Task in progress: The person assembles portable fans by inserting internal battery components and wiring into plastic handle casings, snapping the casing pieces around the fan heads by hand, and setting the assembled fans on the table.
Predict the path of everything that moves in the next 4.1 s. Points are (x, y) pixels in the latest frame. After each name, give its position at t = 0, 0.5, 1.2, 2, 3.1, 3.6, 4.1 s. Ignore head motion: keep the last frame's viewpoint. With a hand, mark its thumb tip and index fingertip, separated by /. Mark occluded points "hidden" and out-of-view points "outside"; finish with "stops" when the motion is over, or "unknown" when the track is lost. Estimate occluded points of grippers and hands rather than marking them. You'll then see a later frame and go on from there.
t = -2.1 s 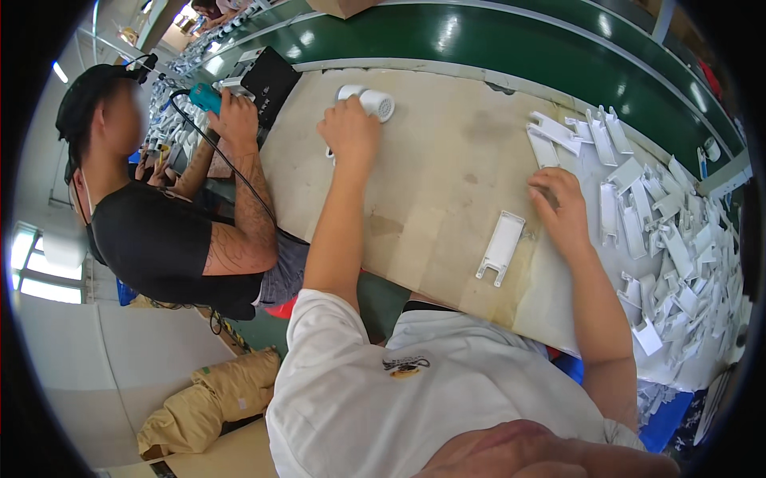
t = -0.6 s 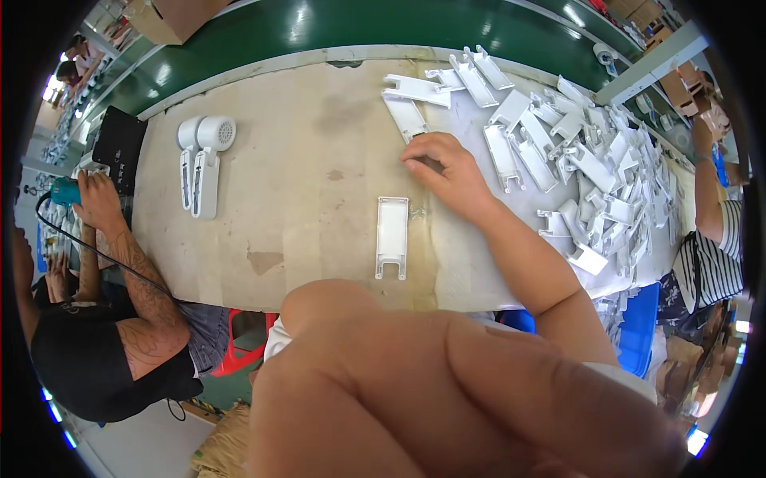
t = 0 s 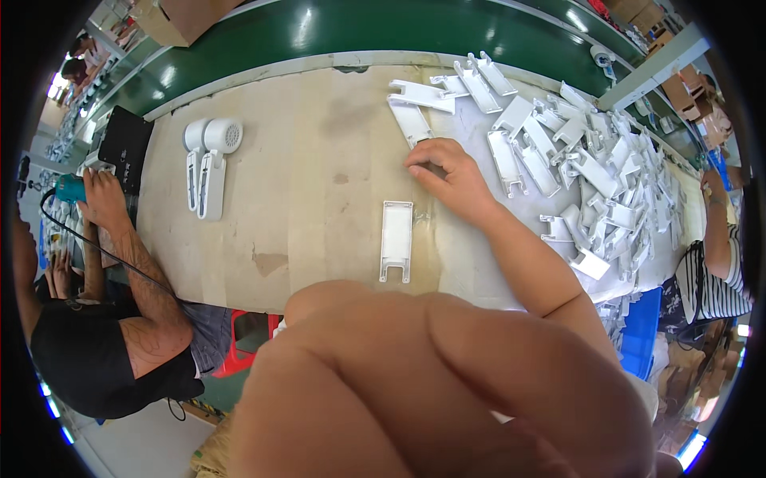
white portable fan: (602, 60) (602, 60) (602, 60) (602, 60) (575, 50) (553, 20) (438, 45)
right hand: (416, 174)/(409, 164) (416, 174)/(411, 165) (410, 176)/(407, 167) (415, 172)/(413, 162) (583, 60)/(589, 58) (560, 10)/(558, 14) (473, 102)/(469, 52)

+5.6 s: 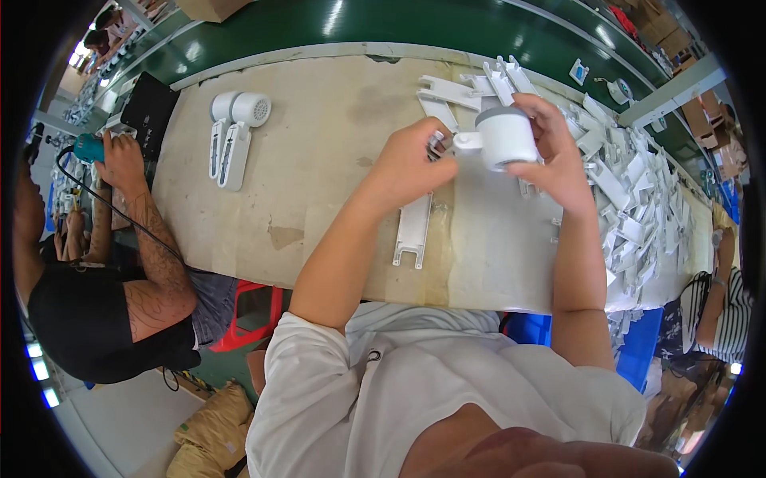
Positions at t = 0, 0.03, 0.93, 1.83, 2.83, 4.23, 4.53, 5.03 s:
white portable fan: (473, 140) (476, 143) (416, 105) (411, 100) (303, 96) (264, 127) stops
white portable fan: (615, 88) (615, 88) (615, 88) (615, 88) (615, 88) (490, 191) (458, 157) (451, 161)
white plastic handle cover: (451, 92) (451, 92) (456, 89) (447, 119) hidden hidden hidden hidden
left hand: (453, 162)/(449, 152) (455, 166)/(451, 154) (413, 104)/(435, 105) (407, 107)/(406, 91) (291, 127)/(281, 102) (465, 198)/(486, 159) (450, 141)/(450, 129) (440, 137)/(453, 126)
right hand: (509, 158)/(506, 107) (514, 160)/(508, 108) (452, 100)/(441, 74) (441, 142)/(439, 86) (482, 73)/(480, 65) (512, 165)/(488, 148) (494, 150)/(482, 125) (476, 144)/(463, 129)

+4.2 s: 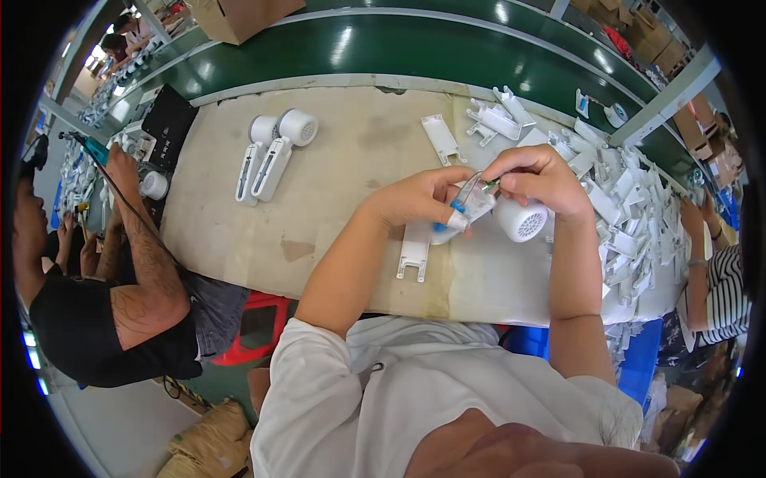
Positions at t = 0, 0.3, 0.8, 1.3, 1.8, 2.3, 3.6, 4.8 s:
white portable fan: (488, 213) (458, 178) (451, 178) (454, 174) (460, 176) (459, 177) (459, 171) (466, 177)
left hand: (464, 214)/(483, 181) (450, 165)/(451, 154) (441, 161)/(453, 151) (437, 168)/(454, 145) (438, 176)/(459, 152) (437, 176)/(458, 151) (439, 179)/(458, 152) (459, 169)/(461, 148)
right hand: (505, 183)/(483, 169) (490, 172)/(479, 149) (473, 166)/(462, 152) (473, 171)/(471, 161) (472, 178)/(468, 169) (470, 180)/(467, 170) (471, 181)/(467, 169) (472, 168)/(475, 147)

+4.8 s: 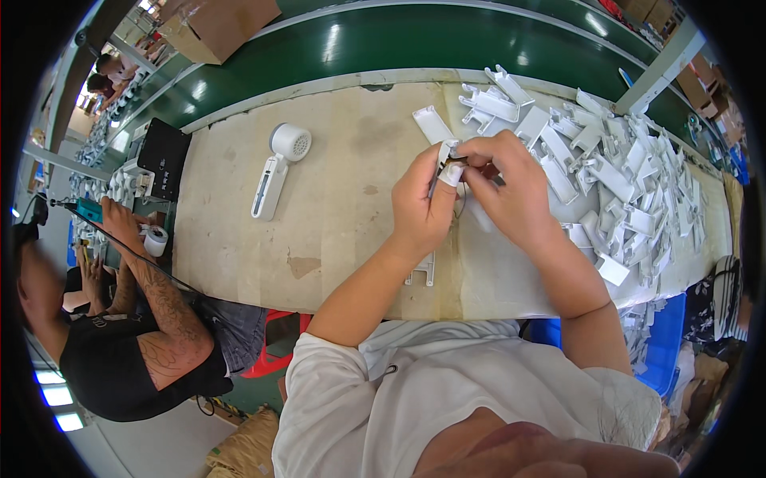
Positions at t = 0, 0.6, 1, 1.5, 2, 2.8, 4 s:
white portable fan: (457, 182) (452, 186) (439, 151) (452, 159) (480, 196) (474, 179) (466, 181)
left hand: (453, 169)/(453, 145) (416, 143)/(456, 147) (395, 143)/(413, 136) (435, 173)/(435, 163) (472, 218)/(462, 202) (474, 198)/(475, 185) (455, 206)/(450, 184)
right hand: (467, 166)/(466, 144) (461, 174)/(455, 125) (483, 163)/(476, 114) (494, 165)/(487, 118) (501, 185)/(480, 156) (502, 155)/(492, 112) (501, 188)/(478, 152)

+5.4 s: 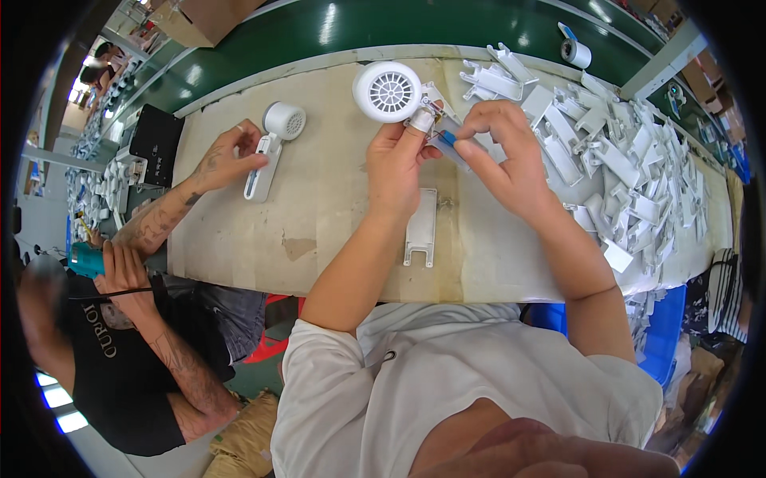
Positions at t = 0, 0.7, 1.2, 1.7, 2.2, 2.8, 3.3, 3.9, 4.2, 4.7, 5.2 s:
white portable fan: (419, 114) (435, 124) (341, 94) (344, 96) (382, 106) (376, 113) (367, 118) (242, 148) (239, 159) stops
white portable fan: (573, 48) (573, 48) (573, 48) (573, 48) (573, 48) (573, 48) (573, 48) (505, 18) (494, 12) (430, 88) (461, 156)
white plastic handle cover: (420, 227) (420, 227) (420, 227) (394, 223) (424, 129) (424, 120) (422, 135) hidden hidden hidden hidden
left hand: (419, 113)/(427, 101) (434, 124)/(445, 111) (346, 92)/(352, 79) (344, 98)/(358, 82) (382, 107)/(387, 88) (379, 112)/(377, 91) (349, 112)/(355, 87) (243, 163)/(226, 156) (281, 131)/(260, 115) (410, 120)/(386, 80) (435, 152)/(447, 151)
right hand: (462, 153)/(473, 136) (469, 146)/(473, 128) (445, 199)/(426, 182) (429, 237)/(397, 215) (438, 141)/(415, 82) (422, 136)/(426, 88) (419, 151)/(433, 152) (502, 39)/(474, 29) (504, 25)/outside (480, 79)/(466, 55) (509, 136)/(495, 108)

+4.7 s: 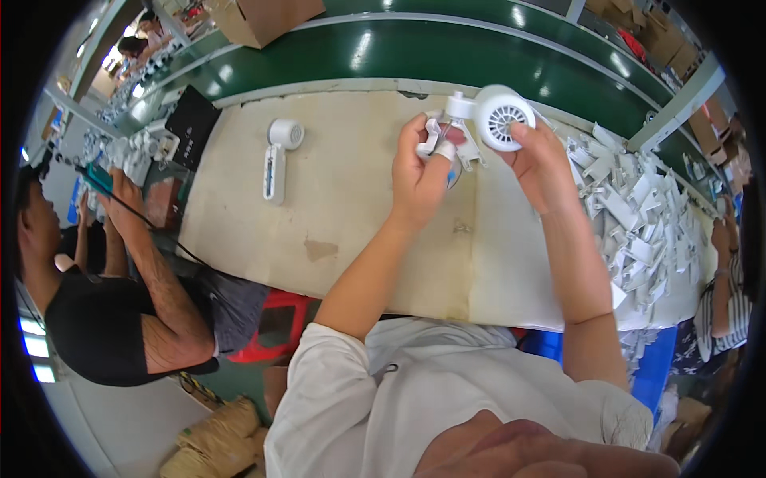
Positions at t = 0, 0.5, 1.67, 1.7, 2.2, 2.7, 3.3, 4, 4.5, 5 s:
white portable fan: (469, 125) (486, 190) (501, 223) (501, 218) (449, 153) (478, 166) (502, 214) (514, 207) (509, 202) (447, 148)
white plastic handle cover: (467, 148) (467, 148) (467, 148) (467, 148) (472, 134) (512, 129) (550, 174) (554, 210) (537, 178) (535, 150)
left hand: (449, 150)/(433, 112) (462, 183)/(472, 184) (493, 239)/(490, 231) (494, 234)/(490, 231) (437, 143)/(459, 149) (458, 183)/(454, 174) (476, 213)/(485, 210) (481, 220)/(485, 206) (482, 228)/(482, 207) (447, 151)/(459, 147)
right hand: (512, 124)/(501, 102) (526, 178)/(519, 151) (520, 217)/(506, 185) (520, 211)/(506, 179) (481, 147)/(461, 142) (504, 160)/(492, 121) (559, 200)/(547, 192) (547, 211)/(533, 171) (536, 213)/(516, 161) (528, 146)/(516, 121)

